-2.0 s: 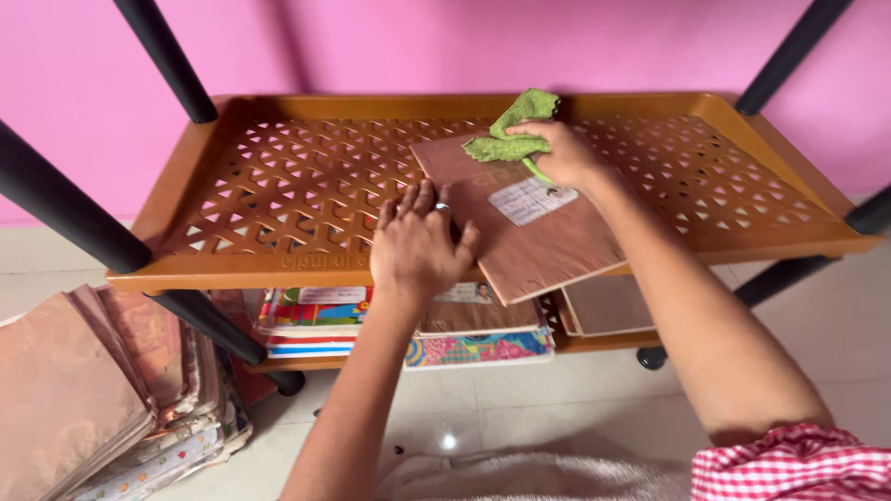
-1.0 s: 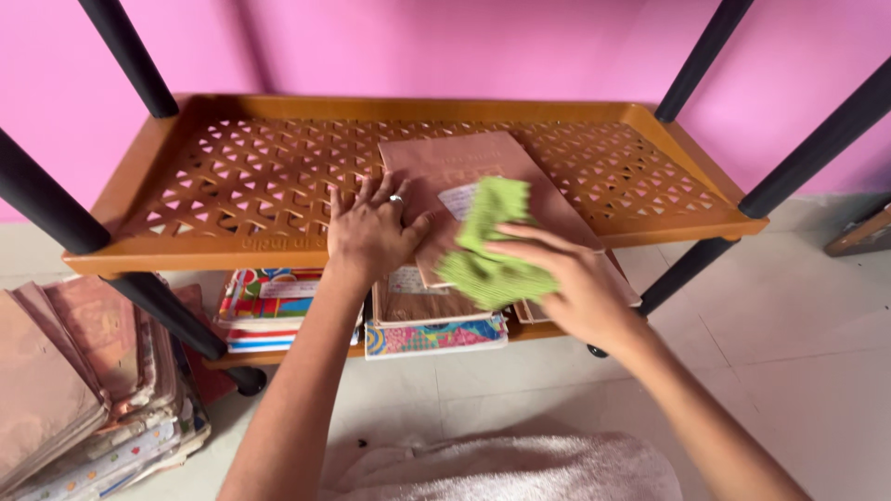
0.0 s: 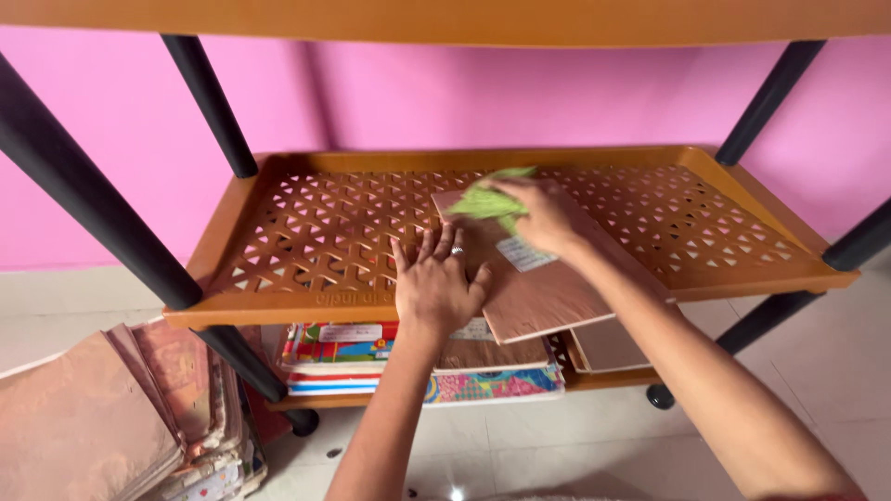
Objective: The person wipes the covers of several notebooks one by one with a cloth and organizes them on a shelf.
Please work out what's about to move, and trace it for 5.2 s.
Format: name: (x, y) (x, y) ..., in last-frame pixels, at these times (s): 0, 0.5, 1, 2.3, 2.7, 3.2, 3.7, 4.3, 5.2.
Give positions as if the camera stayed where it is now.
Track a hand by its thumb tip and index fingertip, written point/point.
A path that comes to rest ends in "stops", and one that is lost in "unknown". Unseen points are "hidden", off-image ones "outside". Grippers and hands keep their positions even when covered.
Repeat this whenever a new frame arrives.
green cleaning cloth: (490, 200) (498, 190) (582, 258) (511, 179) (582, 215) (530, 291) (509, 266) (432, 221) (616, 202)
left hand: (487, 269)/(458, 227) (489, 267)/(475, 232) (486, 263)/(476, 229) (478, 264)/(461, 232) (476, 261)/(459, 226) (466, 259)/(456, 227) (470, 271)/(456, 235) (472, 270)/(456, 250) (468, 264)/(468, 234)
right hand: (514, 224)/(483, 189) (518, 215)/(480, 191) (643, 295)/(575, 263) (526, 217)/(504, 188) (618, 257)/(576, 219) (589, 346)/(535, 292) (593, 289)/(528, 258) (497, 240)/(453, 214) (653, 238)/(624, 204)

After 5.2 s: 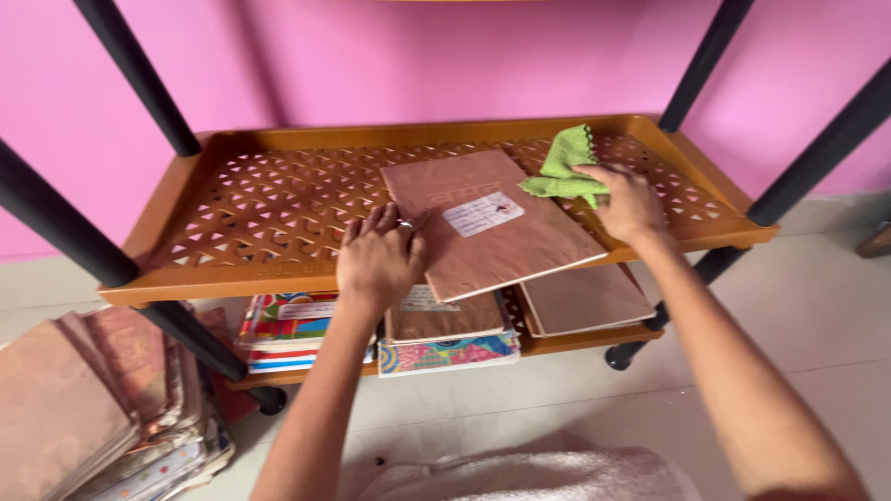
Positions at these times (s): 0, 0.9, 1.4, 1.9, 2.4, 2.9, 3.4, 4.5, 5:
pinkish-brown notebook with white label: (484, 220) (500, 228) (515, 239) (561, 339) (585, 291) (579, 293) (566, 285) (561, 304) (561, 304)
left hand: (418, 235)/(419, 206) (442, 261)/(438, 221) (449, 323)/(444, 278) (509, 347)/(510, 328) (570, 326)/(536, 293) (555, 331)/(533, 309) (546, 333)/(525, 319) (139, 417)/(73, 418) (150, 433)/(29, 438)
right hand: (601, 204)/(573, 172) (562, 244)/(549, 223) (575, 279)/(613, 232) (591, 305)/(608, 281) (613, 284)/(616, 279) (611, 276)/(613, 275) (570, 282)/(567, 280) (160, 418)/(146, 386) (178, 391)/(163, 376)

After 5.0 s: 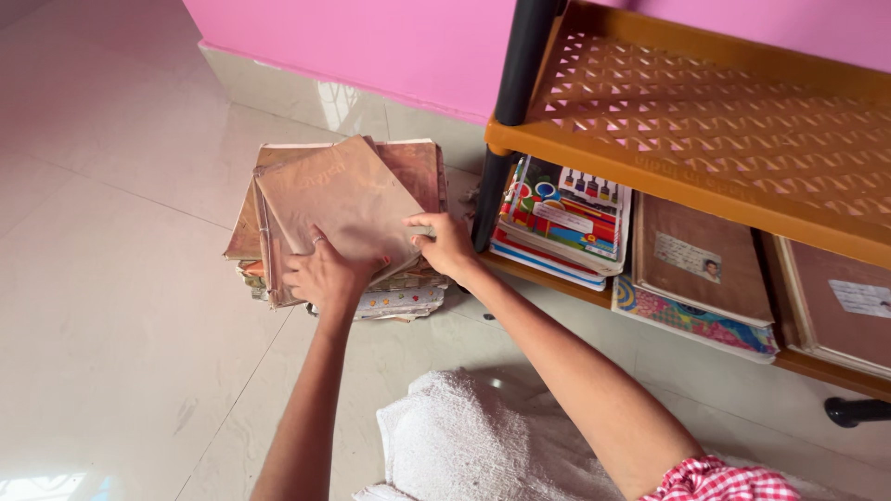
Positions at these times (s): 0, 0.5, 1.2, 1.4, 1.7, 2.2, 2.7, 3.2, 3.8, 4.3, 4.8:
green cleaning cloth: outside outside outside outside outside (804, 118) (759, 106) (836, 174) outside outside (788, 91)
plain brown paper-covered notebook: (341, 209) (424, 209) outside outside outside outside outside outside outside outside outside
left hand: (386, 264)/(306, 227) (418, 224)/(409, 231) (761, 195)/(700, 120) (740, 169)/(741, 81) (748, 176)/(723, 160) (761, 181)/(717, 136) (758, 183)/(721, 144) (734, 166)/(723, 138) (774, 171)/(737, 155) (788, 252)/(795, 174) (741, 136)/(701, 140)
right hand: (414, 239)/(405, 220) (505, 187)/(489, 176) outside outside outside (793, 159)/(779, 115) (733, 141)/(728, 114) (809, 217)/(790, 176) outside outside (788, 134)/(779, 89)

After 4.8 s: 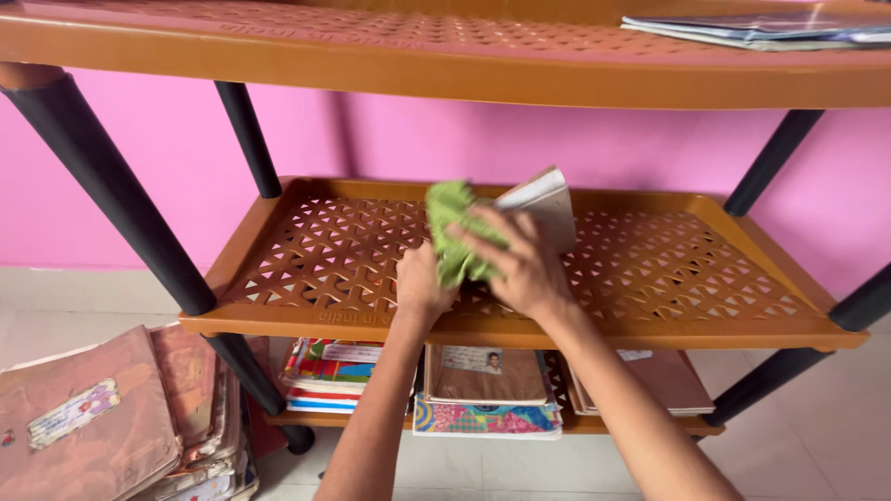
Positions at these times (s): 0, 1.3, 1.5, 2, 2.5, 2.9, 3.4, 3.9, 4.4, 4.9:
green cleaning cloth: (459, 231) (456, 234) (567, 201) (552, 191) (455, 240) (583, 205) (640, 224) (592, 214) (551, 216) (473, 210)
plain brown paper-covered notebook: (532, 217) (527, 211) (494, 231) (484, 231) (526, 211) (499, 221) (486, 207) (506, 267) (508, 257) (508, 257)
left hand: (467, 256)/(448, 261) (457, 250)/(437, 252) (470, 248)/(448, 256) (465, 252)/(446, 255) (457, 261)/(441, 251) (463, 239)/(440, 253) (447, 237)/(469, 235) (456, 275)/(424, 266) (454, 273)/(416, 252) (436, 269)/(417, 241)
right hand: (492, 251)/(456, 229) (503, 238)/(465, 239) (549, 223)/(548, 188) (543, 234)/(522, 194) (500, 251)/(477, 244) (562, 235)/(581, 184) (609, 231)/(647, 200) (569, 240)/(590, 197) (550, 247)/(544, 224) (488, 247)/(468, 221)

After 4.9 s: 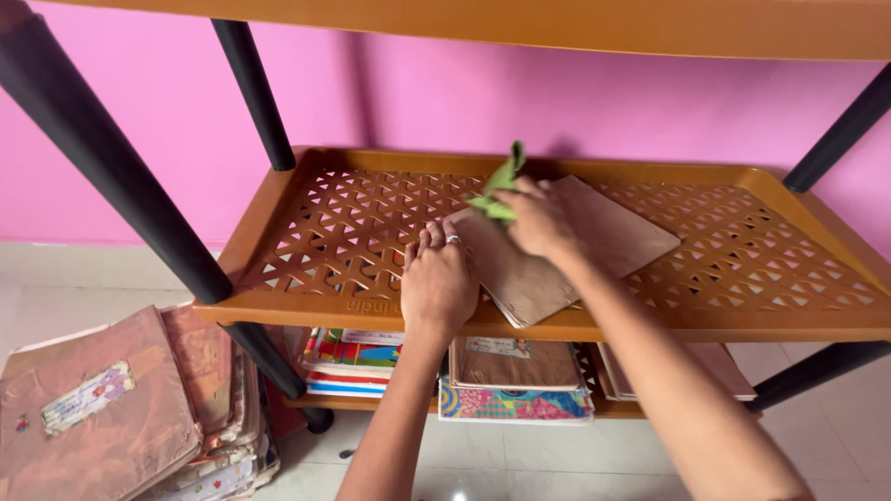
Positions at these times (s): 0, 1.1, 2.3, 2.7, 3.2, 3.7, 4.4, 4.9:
green cleaning cloth: (503, 186) (515, 266) (611, 211) (586, 235) (685, 200) (539, 210) (584, 210) (581, 201)
plain brown paper-covered notebook: (565, 242) (565, 242) (542, 251) (541, 250) (591, 251) (566, 271) (565, 274) (558, 270)
left hand: (465, 252)/(443, 221) (485, 262)/(445, 220) (482, 236)/(442, 216) (491, 230)/(438, 182) (511, 255)/(519, 243) (489, 252)/(517, 217) (503, 266)/(542, 237) (496, 241)/(512, 235)
right hand: (518, 226)/(495, 198) (555, 290)/(515, 259) (594, 249)/(602, 221) (579, 300)/(573, 249) (675, 200)/(683, 185) (565, 240)/(532, 210) (598, 220)/(591, 208) (578, 241)/(569, 226)

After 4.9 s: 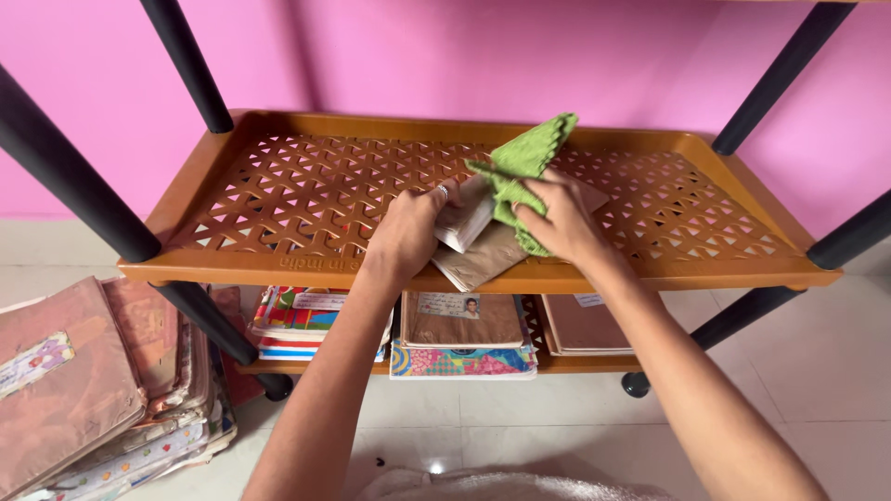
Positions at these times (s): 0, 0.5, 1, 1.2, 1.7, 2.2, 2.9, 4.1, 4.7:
green cleaning cloth: (523, 170) (512, 218) (507, 168) (488, 190) (494, 209) (429, 173) (542, 150) (631, 171) (637, 185)
plain brown paper-covered notebook: (487, 230) (466, 242) (483, 225) (532, 203) (508, 217) (508, 217) (508, 217) (463, 219) (406, 213)
left hand: (437, 207)/(453, 201) (431, 206)/(442, 192) (430, 217)/(448, 200) (430, 213)/(443, 193) (427, 221)/(380, 156) (446, 223)/(417, 201) (442, 224)/(424, 198) (608, 224)/(588, 186) (472, 295)/(463, 259)
right hand: (521, 209)/(513, 195) (526, 232)/(520, 217) (505, 195)/(496, 175) (484, 225)/(472, 208) (509, 243)/(492, 228) (470, 214)/(437, 202) (550, 193)/(531, 159) (648, 187)/(648, 154) (662, 199)/(645, 167)

